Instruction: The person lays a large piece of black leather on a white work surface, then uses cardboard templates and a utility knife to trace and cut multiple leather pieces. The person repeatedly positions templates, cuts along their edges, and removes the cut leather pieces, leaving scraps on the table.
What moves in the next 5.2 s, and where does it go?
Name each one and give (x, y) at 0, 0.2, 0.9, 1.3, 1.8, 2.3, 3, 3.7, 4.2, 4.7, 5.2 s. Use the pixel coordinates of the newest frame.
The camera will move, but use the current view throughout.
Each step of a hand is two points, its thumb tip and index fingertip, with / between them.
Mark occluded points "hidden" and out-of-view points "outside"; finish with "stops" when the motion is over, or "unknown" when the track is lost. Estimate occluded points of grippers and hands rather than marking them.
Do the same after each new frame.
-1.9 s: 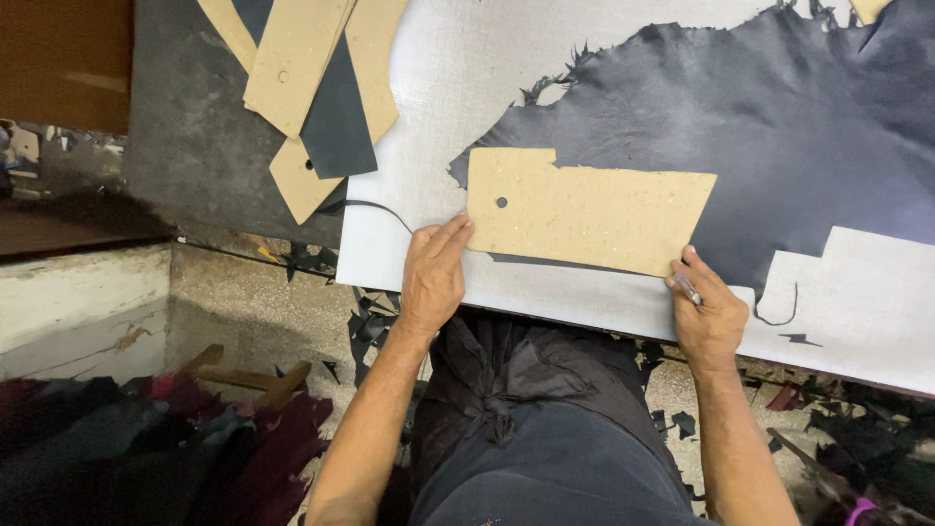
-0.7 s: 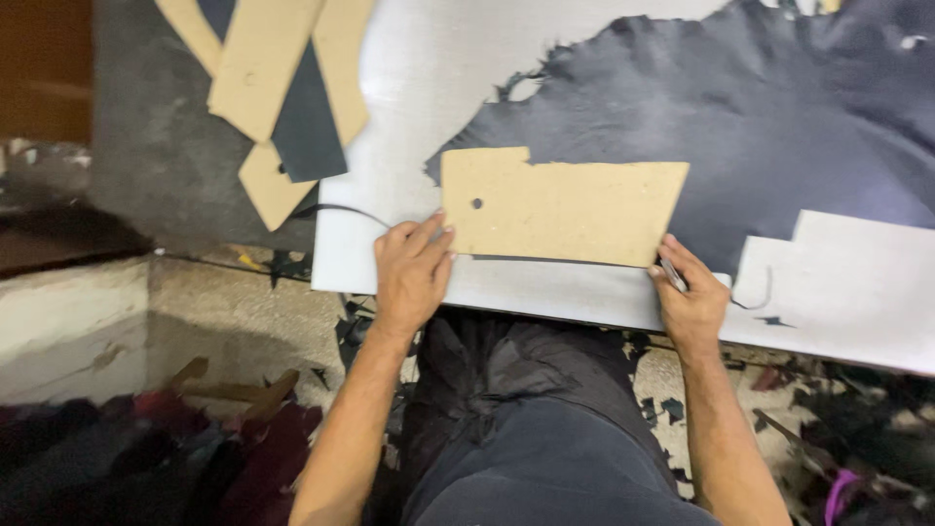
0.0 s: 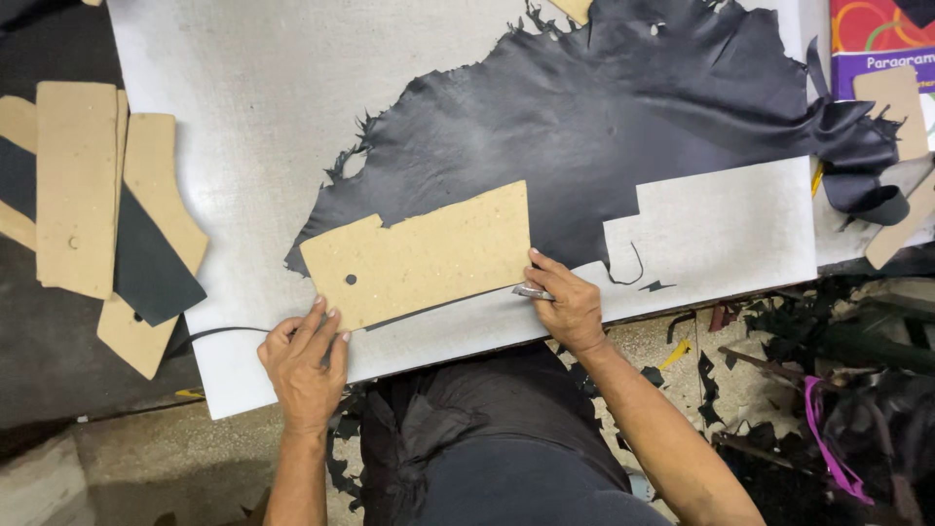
long notched cardboard template with hole: (424, 257) (421, 257) (423, 259) (441, 255) (441, 259) (435, 263) (423, 262) (420, 267) (438, 258) (445, 257) (428, 259)
metal utility knife: (533, 294) (528, 294) (548, 251) (430, 217) (415, 224) (444, 216) (540, 187) (550, 320) (407, 325) (395, 325) (560, 293)
left hand: (346, 334)/(336, 312) (339, 337)/(325, 312) (351, 312)/(332, 294) (451, 279)/(383, 235) (470, 281)/(392, 243) (463, 284)/(381, 248) (487, 276)/(454, 223) (499, 268)/(519, 207) (361, 274)/(385, 253) (370, 269)/(400, 248) (323, 322)/(324, 294)
right hand: (534, 282)/(530, 266) (533, 285)/(531, 272) (561, 264)/(550, 237) (468, 219)/(442, 210) (452, 227)/(419, 214) (478, 223)/(450, 205) (579, 192)/(551, 177) (551, 320)/(550, 303) (453, 329)/(423, 315) (435, 325)/(409, 315) (554, 292)/(554, 269)

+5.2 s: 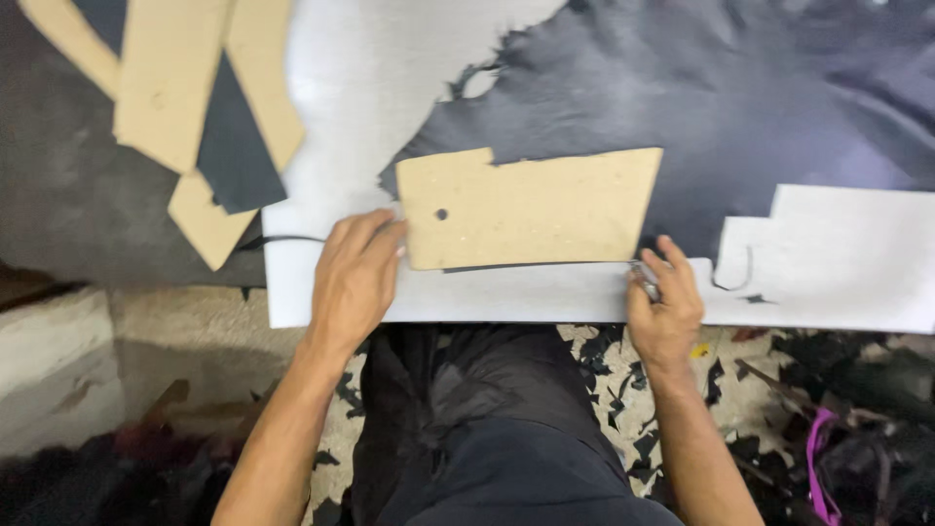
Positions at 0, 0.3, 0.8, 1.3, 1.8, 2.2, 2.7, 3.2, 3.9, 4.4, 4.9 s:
long notched cardboard template with hole: (526, 209) (529, 209) (556, 207) (535, 205) (531, 204) (529, 209) (525, 207) (529, 210) (536, 209) (524, 211) (529, 207)
metal utility knife: (646, 279) (618, 274) (618, 249) (628, 257) (631, 264) (628, 264) (625, 268) (640, 254) (450, 266) (590, 263) (620, 231)
left hand: (399, 249)/(406, 220) (391, 260)/(405, 232) (396, 273)/(436, 233) (420, 267)/(414, 234) (416, 262)/(412, 231) (416, 270)/(410, 239) (415, 265)/(407, 233) (415, 258)/(417, 226) (448, 209)/(496, 178) (412, 232)/(484, 191) (450, 226)/(492, 182)
right hand: (639, 276)/(647, 251) (619, 270)/(626, 248) (625, 253)/(629, 237) (621, 249)/(631, 238) (620, 253)/(629, 240) (619, 255)/(626, 240) (618, 260)/(624, 243) (629, 264)/(638, 236) (487, 288)/(460, 259) (632, 275)/(600, 254) (616, 322)/(589, 309)

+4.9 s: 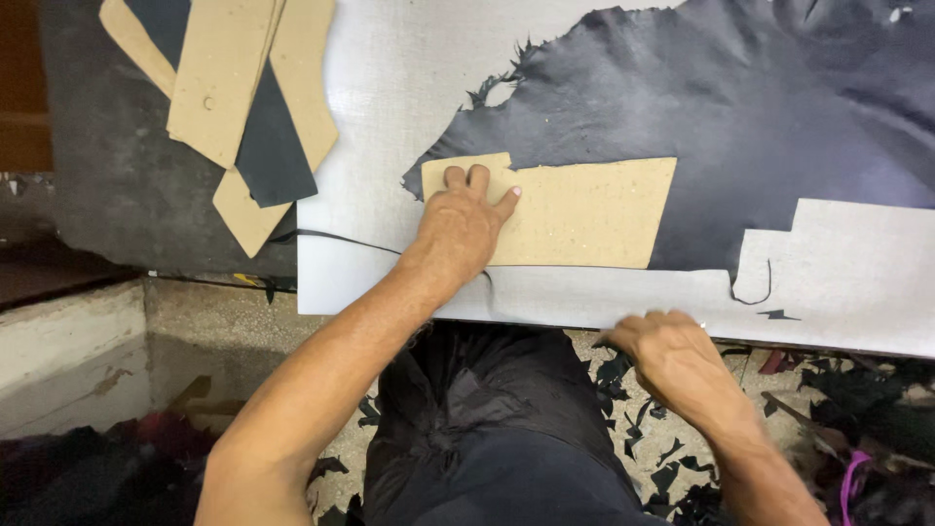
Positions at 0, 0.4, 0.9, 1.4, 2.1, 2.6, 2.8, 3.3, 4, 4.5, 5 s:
long notched cardboard template with hole: (548, 213) (548, 214) (547, 239) (535, 234) (545, 238) (548, 232) (585, 217) (576, 215) (585, 205) stops
metal utility knife: (638, 241) (664, 213) (642, 263) (606, 172) (473, 179) (563, 155) (629, 109) (614, 133) (532, 115) (511, 138) (479, 210)
left hand: (470, 231)/(513, 189) (530, 252)/(515, 190) (522, 266)/(509, 210) (521, 262)/(502, 202) (530, 262)/(507, 204) (551, 255)/(521, 203) (585, 239)/(556, 185) (579, 235)/(544, 183) (588, 229)/(553, 178) (586, 233)/(551, 180) (581, 234)/(547, 187)
right hand: (632, 332)/(606, 318) (655, 233)/(671, 199) (635, 262)/(652, 221) (632, 194)/(614, 164) (520, 192)/(484, 169) (609, 156)/(590, 139) (643, 125)/(639, 108) (632, 144)/(623, 127) (557, 115)/(540, 103) (539, 131)/(517, 126) (503, 181)/(478, 187)

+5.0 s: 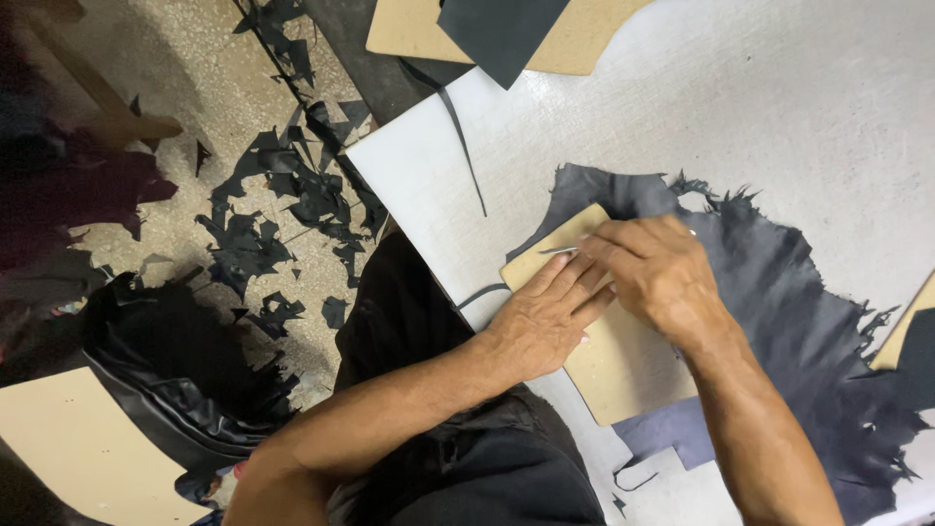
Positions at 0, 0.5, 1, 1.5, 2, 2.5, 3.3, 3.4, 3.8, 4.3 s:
long notched cardboard template with hole: (611, 324) (606, 330) (595, 327) (796, 57) (782, 49) (782, 49) (782, 49) (782, 49) outside outside
metal utility knife: (564, 250) (558, 238) (668, 354) (629, 394) (601, 387) (619, 446) (718, 95) (710, 103) (733, 105) (721, 104)
large black leather hide: (782, 351) (782, 351) (782, 351) (782, 351) (782, 351) (794, 391) (762, 358) stops
wide four-sided black leather panel: hidden hidden hidden (582, 301) (573, 303) (603, 389) (780, 43) (789, 44) (796, 42) (784, 44)
left hand: (588, 337)/(610, 284) (584, 340)/(603, 290) (562, 305)/(622, 252) (671, 115)/(706, 111) (553, 189)/(577, 196) (553, 217)/(584, 206) outside outside outside (637, 10)/(630, 13)
right hand: (606, 255)/(587, 237) (603, 243)/(573, 215) (660, 338)/(675, 326) (606, 380)/(622, 401) (590, 377)/(588, 393) (602, 432)/(596, 446) (726, 117)/(768, 77) (713, 129)/(758, 90) (728, 126)/(774, 88) (690, 103)/(767, 101)

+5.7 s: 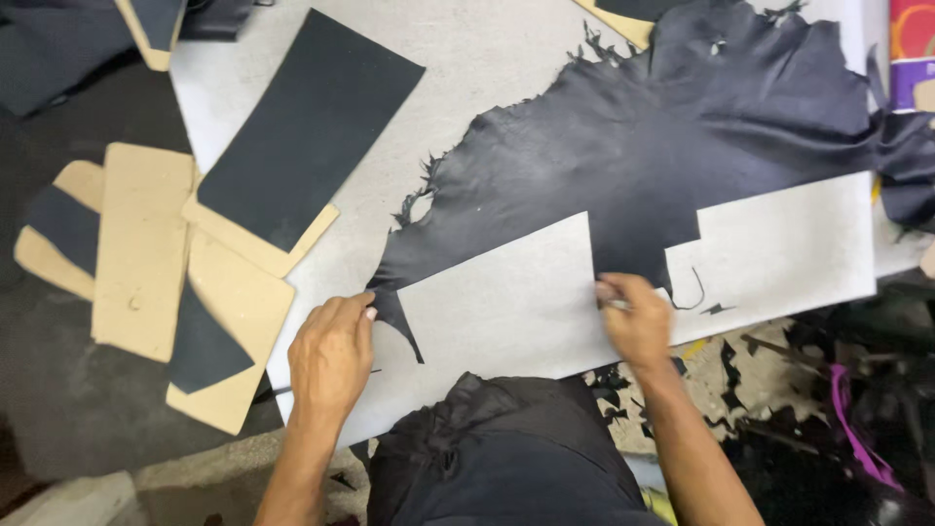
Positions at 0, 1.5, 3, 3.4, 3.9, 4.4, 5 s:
metal utility knife: (615, 302) (596, 344) (893, 269) (797, 218) (850, 144) stops
large black leather hide: (636, 161) (565, 220) (571, 218) (551, 214) (571, 198) (582, 208) (602, 206)
left hand: (360, 304)/(359, 292) (342, 323)/(328, 329) (710, 229)/(684, 172) (743, 272)/(745, 216) (545, 210)/(519, 158) (553, 214)/(529, 161) (551, 149)/(526, 107)
right hand: (604, 285)/(605, 275) (597, 346)/(572, 340) (859, 262)/(867, 258) (796, 218)/(811, 213) (595, 305)/(579, 255) (668, 156)/(700, 98) (694, 139)/(715, 95)

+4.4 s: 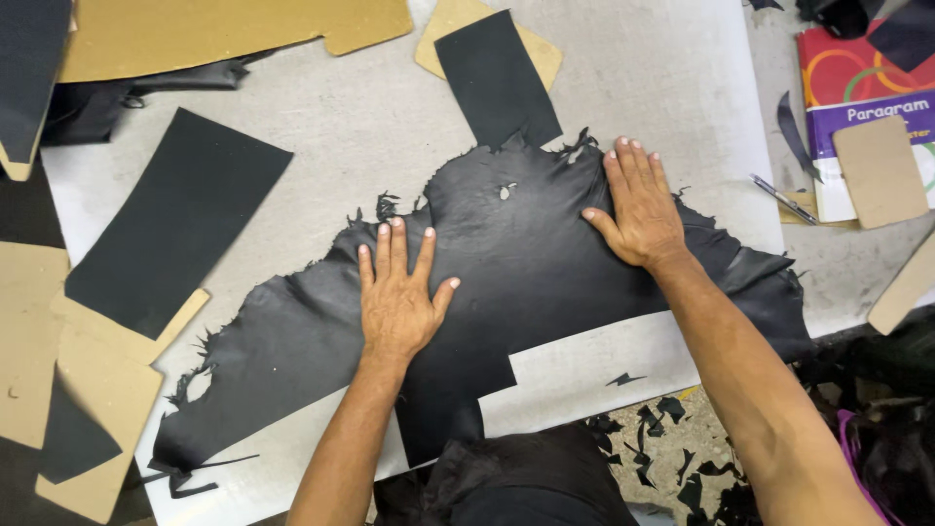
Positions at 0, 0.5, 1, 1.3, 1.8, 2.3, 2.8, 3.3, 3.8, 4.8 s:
metal utility knife: (785, 199) (785, 199) (785, 199) (785, 199) (785, 199) (785, 199) (785, 199) (785, 199) (785, 199) (767, 184)
curved pointed cardboard template with hole: (15, 161) (15, 161) (15, 161) outside (294, 134) (361, 180) (534, 286) (551, 279) stops
curved pointed black leather panel: (26, 73) (26, 73) (26, 73) (15, 35) (225, 163) (269, 218) (276, 230) stops
left hand: (458, 281)/(429, 230) (449, 217)/(422, 178) (254, 163)/(215, 144) outside/(9, 140) (279, 303)/(272, 288) (340, 334)/(340, 316) (433, 361)/(435, 343) (441, 356)/(430, 344) (448, 353)/(443, 342) (574, 325)/(550, 285)
right hand: (583, 215)/(610, 155) (605, 198)/(621, 154) unknown

